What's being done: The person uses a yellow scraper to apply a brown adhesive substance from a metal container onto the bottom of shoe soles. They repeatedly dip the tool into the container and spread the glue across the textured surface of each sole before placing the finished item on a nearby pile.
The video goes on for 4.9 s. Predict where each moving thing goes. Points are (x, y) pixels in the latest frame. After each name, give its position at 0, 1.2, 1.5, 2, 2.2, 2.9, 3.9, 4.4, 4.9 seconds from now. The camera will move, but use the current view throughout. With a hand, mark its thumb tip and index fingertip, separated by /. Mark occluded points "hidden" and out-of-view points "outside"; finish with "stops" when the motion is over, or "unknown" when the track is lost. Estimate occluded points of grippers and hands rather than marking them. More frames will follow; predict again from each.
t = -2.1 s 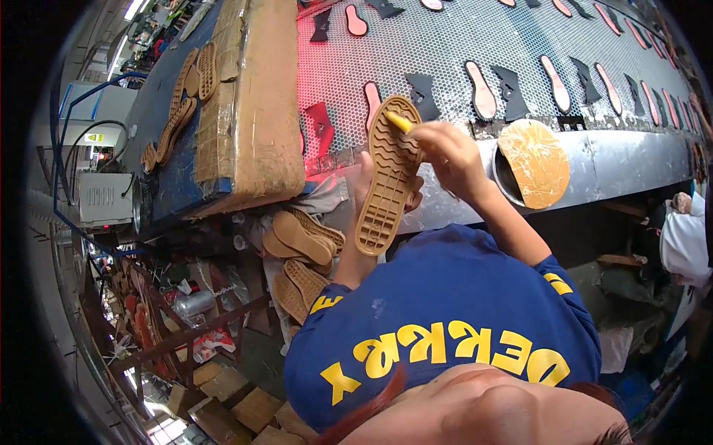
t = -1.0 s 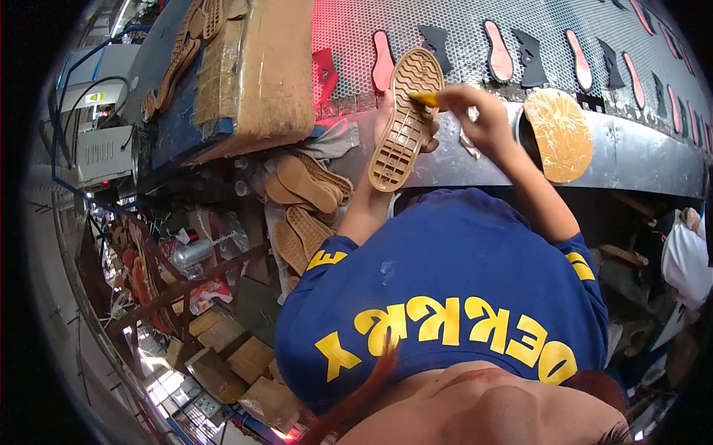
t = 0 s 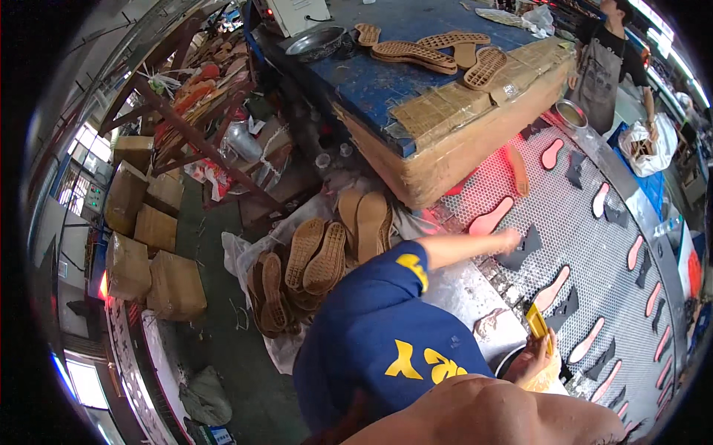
yellow scraper brush: (538, 326) (526, 359) (528, 378) (521, 387) (530, 405) (535, 395) stops
left hand: (518, 242)/(520, 249) (452, 349)/(452, 350) (444, 362)/(448, 364) (447, 370)/(449, 373) (443, 375)/(447, 378) (441, 363)/(444, 359) (443, 368)/(442, 362) stops
right hand: (547, 339)/(550, 330) (533, 368)/(536, 362) (534, 385)/(536, 379) (526, 394)/(529, 389) (529, 407)/(532, 405) (504, 415)/(513, 416) (392, 427)/(394, 425) (396, 432)/(398, 430) (395, 436)/(397, 434)

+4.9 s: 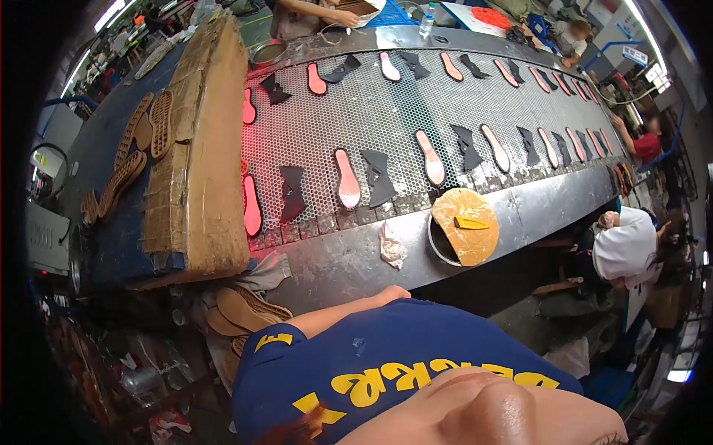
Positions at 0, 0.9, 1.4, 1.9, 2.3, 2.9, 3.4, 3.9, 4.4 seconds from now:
left hand: (408, 303)/(403, 303) (394, 306)/(398, 303) (381, 305)/(391, 297) (361, 322)/(366, 310) (343, 304)/(346, 297) (311, 288)/(312, 284) (356, 320)/(353, 318) (349, 331)/(343, 325) (266, 306)/(243, 323)
right hand: (468, 355)/(468, 352) (463, 367)/(462, 364) (457, 344)/(456, 339) (430, 307)/(423, 300) (436, 303)/(431, 300) (437, 278)/(434, 276) (463, 304)/(462, 303) (487, 272)/(489, 271) (494, 256)/(495, 256)

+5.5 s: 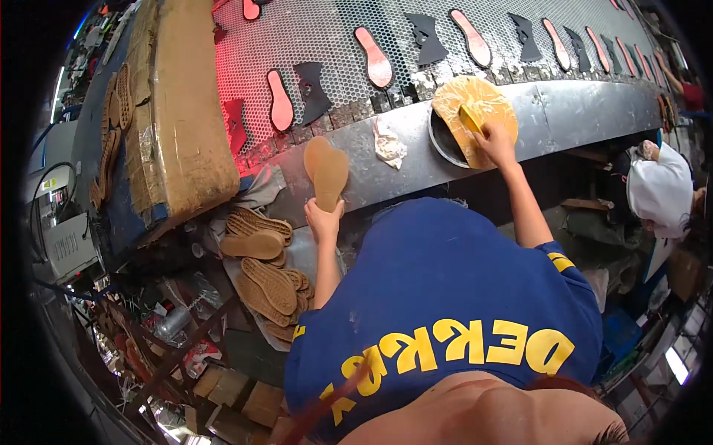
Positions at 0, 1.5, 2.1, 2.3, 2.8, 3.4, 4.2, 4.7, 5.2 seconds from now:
yellow scraper brush: (471, 120) (465, 103) (428, 101) (426, 105) (416, 152) (414, 213) (458, 169) (463, 135) (489, 128)
brown rubber shoe sole: (331, 180) (388, 151) (404, 162) (402, 165) (396, 162) (376, 140) (405, 142) (331, 181) (350, 189)
brown rubber shoe sole: (316, 162) (326, 183) stops
left hand: (342, 201)/(316, 197) (340, 162)/(388, 141) (346, 173)/(404, 147) (347, 178)/(400, 147) (336, 173)/(394, 144) (320, 148)/(380, 121) (328, 140)/(403, 118) (366, 164)/(296, 139) (365, 195)/(309, 155)
right hand: (476, 135)/(484, 133) (495, 105)/(477, 91) (436, 125)/(442, 98) (434, 129)/(439, 104) (435, 170)/(434, 142) (432, 226)/(426, 204) (512, 148)/(488, 150) (462, 148)/(459, 141) (507, 132)/(492, 126)

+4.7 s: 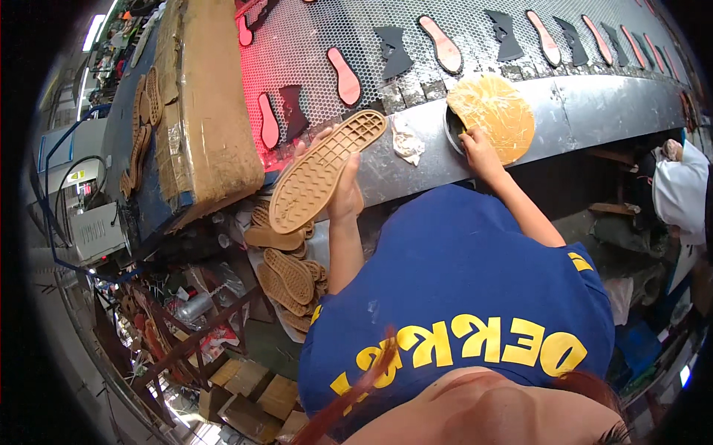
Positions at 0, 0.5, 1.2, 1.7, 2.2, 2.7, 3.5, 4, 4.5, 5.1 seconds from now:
yellow scraper brush: (463, 130) (471, 119) (423, 136) (359, 199) (355, 209) (360, 230) (348, 175) (342, 116) (418, 96) (481, 136)
brown rubber shoe sole: (324, 171) (329, 178) (346, 203) (351, 180) (355, 175) (367, 183) (298, 213) (247, 186) (250, 72) (256, 74)
brown rubber shoe sole: (326, 175) (326, 175) (326, 175) (326, 175) (326, 175) (326, 175) (326, 175) (326, 175) (326, 175) (347, 168)
left hand: (357, 157)/(297, 139) (353, 183)/(299, 149) (376, 194)/(360, 140) (305, 162)/(331, 120) (337, 161)/(342, 116) (346, 168)/(354, 134) (300, 150)/(349, 117) (311, 138)/(349, 116) (265, 97)/(282, 91) (373, 199)/(351, 198)
right hand: (465, 143)/(462, 137) (494, 122)/(481, 117) (441, 176)/(442, 137) (389, 258)/(382, 204) (394, 264)/(381, 213) (410, 260)/(395, 230) (379, 165)/(363, 166) (367, 119)/(347, 110) (436, 96)/(432, 85) (487, 139)/(486, 133)

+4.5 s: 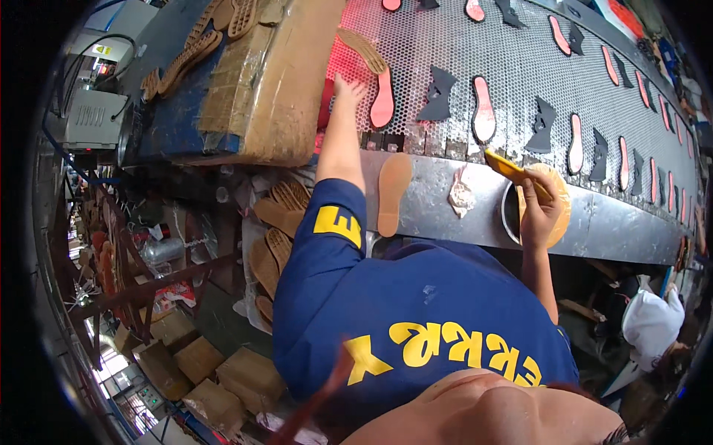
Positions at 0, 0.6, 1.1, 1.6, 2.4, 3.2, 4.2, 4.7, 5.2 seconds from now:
yellow scraper brush: (513, 172) (517, 214) (519, 211) (545, 197) (527, 209) (502, 264) (535, 211) (550, 207) (587, 247)
brown rubber shoe sole: (361, 50) (452, 88) stops
brown rubber shoe sole: (392, 194) (408, 194) (500, 247) (599, 300) (624, 328) (599, 300) (608, 318) (636, 363) hidden
left hand: (333, 74)/(350, 78) (392, 222)/(370, 212) (415, 219)/(428, 191) (452, 225)/(478, 204) (454, 223)/(495, 206) (445, 196)/(495, 186) (484, 224)/(468, 168) (486, 233)/(476, 182) (519, 291)/(511, 247)
right hand: (527, 181)/(527, 170) (521, 218)/(522, 213) (528, 213)/(524, 207) (544, 217)/(551, 208) (533, 234)/(541, 223) (511, 286)/(521, 274) (526, 229)/(528, 222) (568, 222)/(562, 210) (594, 282)/(589, 253)

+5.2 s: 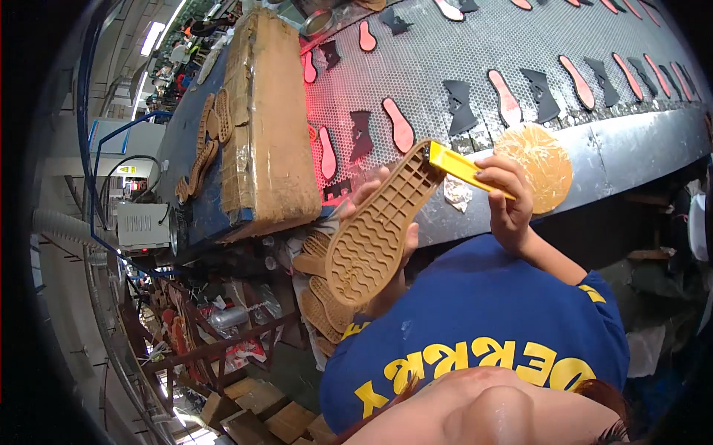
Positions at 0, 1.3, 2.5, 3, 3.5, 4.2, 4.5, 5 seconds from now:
yellow scraper brush: (462, 169) (403, 221) (466, 182) (409, 229) (423, 164) (503, 165) (539, 163) (530, 165)
brown rubber shoe sole: (382, 224) (401, 207) (395, 206) (400, 218) (401, 206) (333, 82) stops
brown rubber shoe sole: (311, 265) (311, 265) (311, 265) (311, 265) (311, 265) (311, 265) (311, 265) (330, 266)
left hand: (418, 232)/(361, 198) (385, 187)/(389, 158) (369, 196)/(397, 155) (364, 198)/(412, 169) (373, 188)/(415, 173) (354, 121)/(359, 118) (360, 241)/(331, 235) (366, 265)/(338, 263)
right hand: (491, 193)/(481, 173) (429, 268)/(425, 228) (485, 201)/(487, 183) (443, 222)/(427, 217) (432, 176)/(418, 168) (517, 163)/(514, 155) (550, 161)/(547, 154) (536, 161)/(532, 156)

